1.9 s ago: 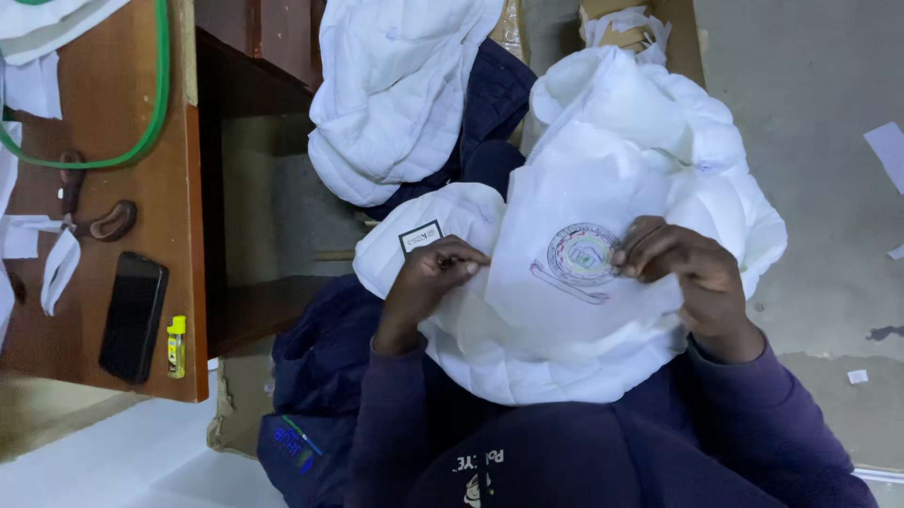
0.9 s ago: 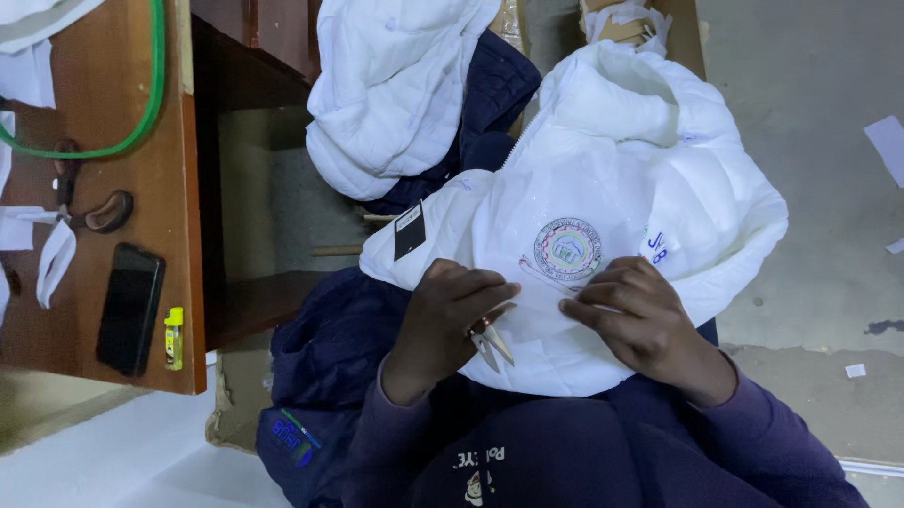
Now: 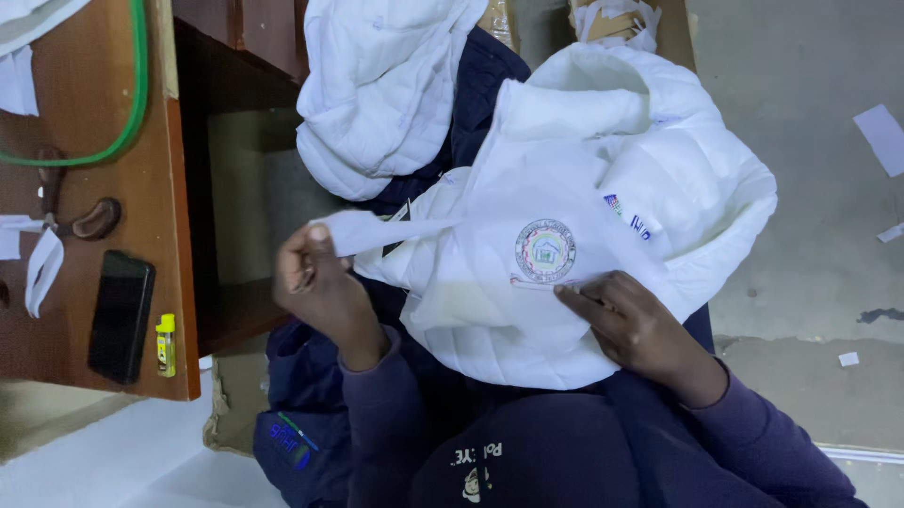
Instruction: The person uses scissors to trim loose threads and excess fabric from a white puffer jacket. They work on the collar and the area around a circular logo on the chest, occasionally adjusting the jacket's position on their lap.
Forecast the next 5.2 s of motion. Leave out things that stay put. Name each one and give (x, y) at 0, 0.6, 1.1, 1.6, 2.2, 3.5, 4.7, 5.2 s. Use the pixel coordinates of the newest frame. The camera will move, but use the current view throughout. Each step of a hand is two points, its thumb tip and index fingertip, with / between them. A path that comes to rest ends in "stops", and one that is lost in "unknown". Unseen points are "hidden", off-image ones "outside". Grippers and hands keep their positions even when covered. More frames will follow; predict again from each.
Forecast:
white puffer vest with logos: (579, 226) (580, 225) (583, 218) (592, 223) (578, 219) (557, 213) (569, 215) (568, 213)
red-handled thread snips: (304, 275) (477, 416) (542, 351) (287, 256) (506, 336) (348, 266) (509, 341) (472, 304)
white embroidery backing scraps: (410, 229) (518, 301) (535, 274) (390, 241) (513, 343) (683, 230) (518, 260) (519, 303)
left hand: (314, 228)/(314, 228) (522, 358)/(527, 337) (551, 300)/(556, 286) (318, 206)/(326, 228) (544, 332)/(532, 300) (395, 240)/(396, 262) (513, 294)/(518, 281) (511, 290)/(512, 284)
right hand: (580, 305)/(558, 289) (571, 294)/(575, 286) (568, 287)/(556, 285) (587, 306)/(574, 309) (555, 296)/(544, 284) (774, 222)/(785, 232) (519, 270)/(530, 275) (533, 300)/(532, 276)

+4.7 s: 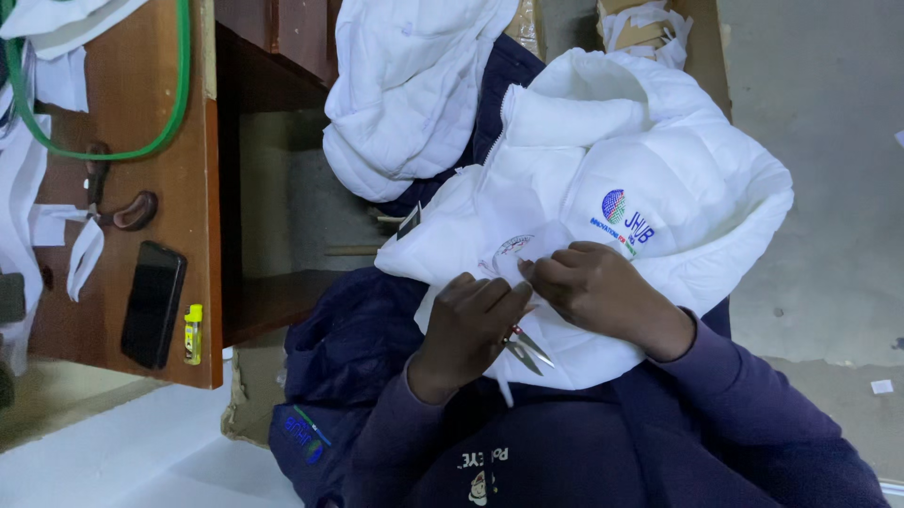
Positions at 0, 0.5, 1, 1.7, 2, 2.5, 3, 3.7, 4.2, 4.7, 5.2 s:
white puffer vest with logos: (586, 226) (586, 224) (587, 219) (582, 222) (584, 223) (584, 223) (586, 220) (573, 200) (549, 191) (549, 185) (546, 165)
red-handled thread snips: (523, 349) (488, 310) (501, 324) (492, 315) (454, 313) (384, 309) (549, 314) (458, 256) (529, 223) (545, 223) (552, 213)
white embroidery backing scraps: (534, 268) (530, 312) (535, 312) (524, 317) (525, 323) (499, 309) (567, 306) (554, 326) (578, 291) (762, 104) (698, 61)
left hand: (529, 302)/(533, 289) (526, 298)/(527, 292) (537, 295)/(539, 296) (529, 300)/(535, 285) (535, 286)/(531, 287) (422, 299)/(424, 304) (553, 287)/(561, 268) (499, 234)/(513, 245) (542, 206)/(577, 221) (570, 211)/(582, 209) (581, 201)/(593, 202)
right hand: (535, 278)/(545, 284) (548, 308)/(548, 285) (569, 283)/(573, 277) (549, 299)/(549, 297) (545, 294)/(540, 290) (557, 291)/(558, 293) (580, 259)/(581, 268) (566, 242)/(550, 253) (553, 271)/(553, 280) (768, 110)/(755, 107) (699, 64)/(716, 77)

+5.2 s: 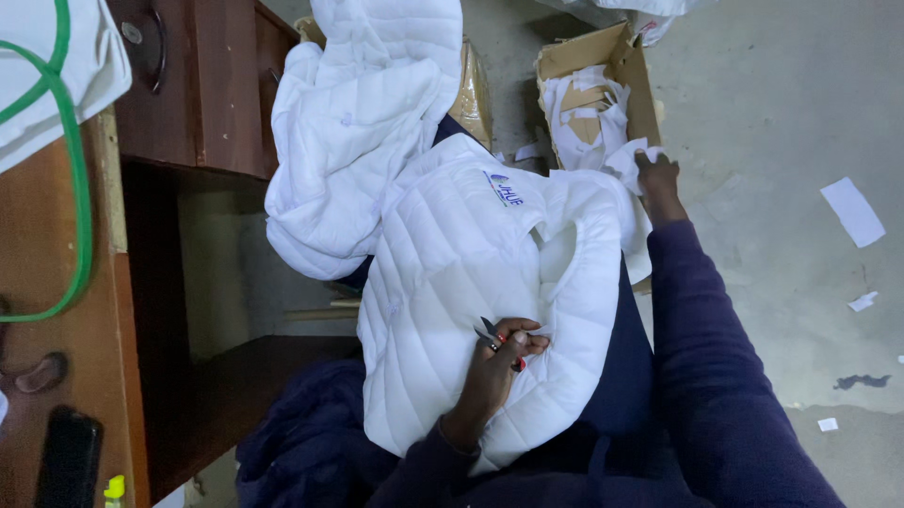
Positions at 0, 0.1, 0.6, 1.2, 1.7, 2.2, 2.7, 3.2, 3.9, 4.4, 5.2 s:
white puffer vest with logos: (487, 296) (487, 295) (475, 328) (517, 342) (466, 401) (500, 417) (503, 435) (504, 394) (500, 430) (507, 423) (505, 399)
red-handled thread snips: (497, 341) (498, 341) (409, 363) (467, 461) outside outside outside outside outside outside (453, 426)
white embroidery backing scraps: (631, 162) (601, 182) (601, 182) hidden hidden hidden hidden hidden hidden hidden hidden
white embroidery backing scraps: hidden hidden hidden hidden (520, 315) (518, 417) (521, 431) (547, 399) (518, 446) (576, 362) (495, 409)
left hand: (524, 332)/(537, 327) (523, 332)/(537, 326) (439, 343)/(458, 319) (432, 210)/(426, 199) (516, 486)/(524, 491) (491, 427)/(474, 382) (502, 453)/(497, 444) (549, 493)/(543, 462) outside outside (494, 416)/(487, 410)
right hand: (636, 147)/(654, 153) (611, 149)/(611, 150) (535, 433)/(522, 428) (582, 412)/(580, 400) (517, 360)/(555, 311) (535, 476)/(519, 437) (516, 443)/(503, 407) (562, 326)/(553, 350) (548, 331)/(562, 369) (616, 283)/(608, 304) (504, 401)/(498, 387)

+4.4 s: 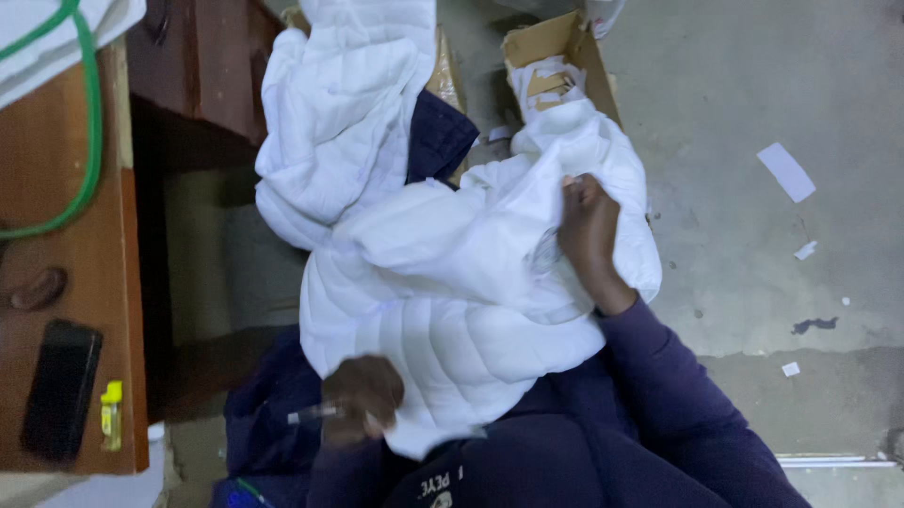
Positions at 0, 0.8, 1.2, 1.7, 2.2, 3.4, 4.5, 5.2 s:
white puffer vest with logos: (487, 282) (487, 247) (486, 246) (487, 256) (491, 250) (488, 257) (317, 446) (280, 445)
red-handled thread snips: (316, 413) (440, 282) (442, 282) (425, 273) (408, 265) (456, 290) hidden (351, 341)
white embroidery backing scraps: (544, 226) (476, 265) (478, 270) (399, 279) (454, 285) (463, 301) hidden (509, 268)
left hand: (439, 407)/(438, 398) (475, 265)/(469, 268) (480, 257)/(481, 270) (376, 231)/(385, 245) (445, 253)/(455, 268) (459, 319)/(460, 314) (368, 429)/(371, 422) (369, 339)/(370, 329)
right hand: (576, 178)/(571, 201) (483, 257)/(478, 250) (490, 251)/(486, 267) (571, 258)/(578, 241) (498, 268)/(472, 261) (682, 237)/(711, 216) (383, 417)/(377, 425) (500, 246)/(475, 259)

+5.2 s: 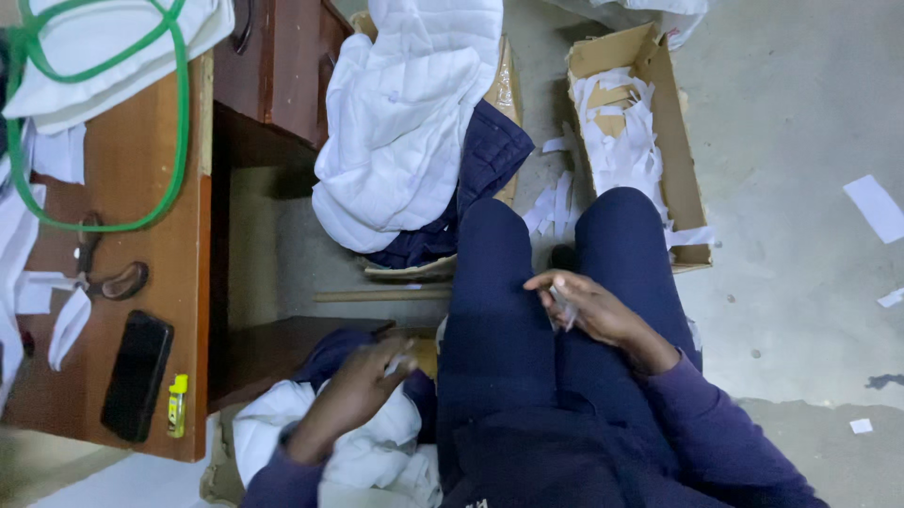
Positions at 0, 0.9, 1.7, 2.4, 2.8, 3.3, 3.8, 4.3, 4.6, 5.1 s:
white puffer vest with logos: (398, 130) (398, 130) (398, 130) (394, 121) (505, 233) (572, 299) (551, 346) (567, 328) (560, 368) (563, 377)
red-handled thread snips: (398, 361) (566, 238) (420, 218) (391, 199) (411, 230) (457, 300) (490, 327) (531, 360) (510, 353) (475, 340)
white embroidery backing scraps: (562, 303) (586, 266) (665, 169) (609, 159) hidden hidden hidden hidden hidden hidden
left hand: (416, 363)/(417, 349) (591, 233)/(597, 213) (432, 209)/(446, 207) (390, 196)/(392, 203) (526, 361)/(525, 350) (489, 309)/(461, 263) (603, 425)/(562, 426) (566, 371)/(559, 323) (545, 420)/(533, 408) (509, 331)/(506, 328)
right hand: (555, 281)/(527, 289) (576, 272)/(572, 259) (651, 156)/(662, 158) (660, 181)/(651, 182) (657, 239)/(608, 229) (715, 352)/(705, 347) (578, 451)/(573, 337) (652, 406)/(633, 337) (625, 383)/(687, 294) (574, 423)/(539, 385)

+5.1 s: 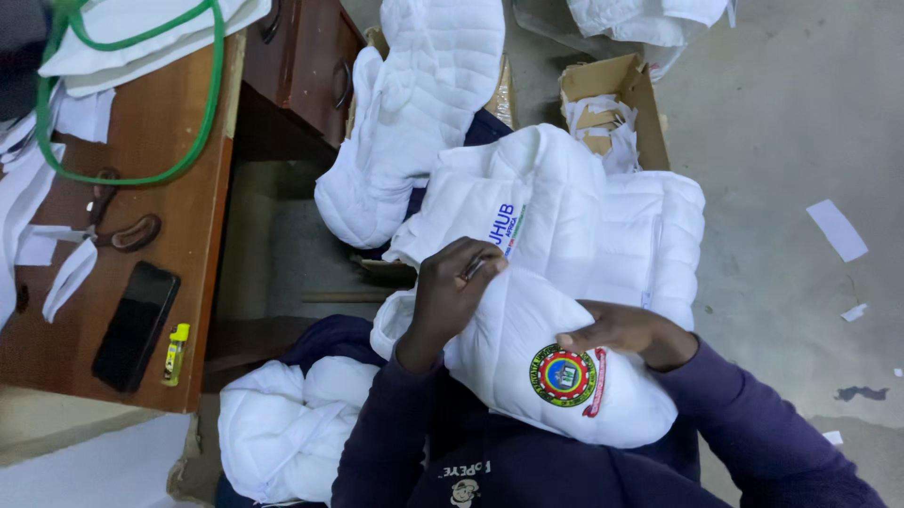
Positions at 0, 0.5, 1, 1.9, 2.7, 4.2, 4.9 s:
white puffer vest with logos: (551, 282) (570, 237) (563, 250) stops
red-handled thread snips: (472, 268) (511, 300) (553, 334) stops
left hand: (503, 258)/(500, 259) (493, 325)/(492, 269) (560, 355)/(549, 318) (560, 354)/(550, 318) (555, 352)/(550, 319) (553, 348)/(556, 324) (554, 352)/(548, 319)
right hand: (560, 344)/(527, 330) (643, 310)/(636, 261) (623, 329)/(605, 289) (635, 346)/(625, 306) (636, 344)/(617, 312) (631, 348)/(620, 309) (637, 344)/(622, 304)

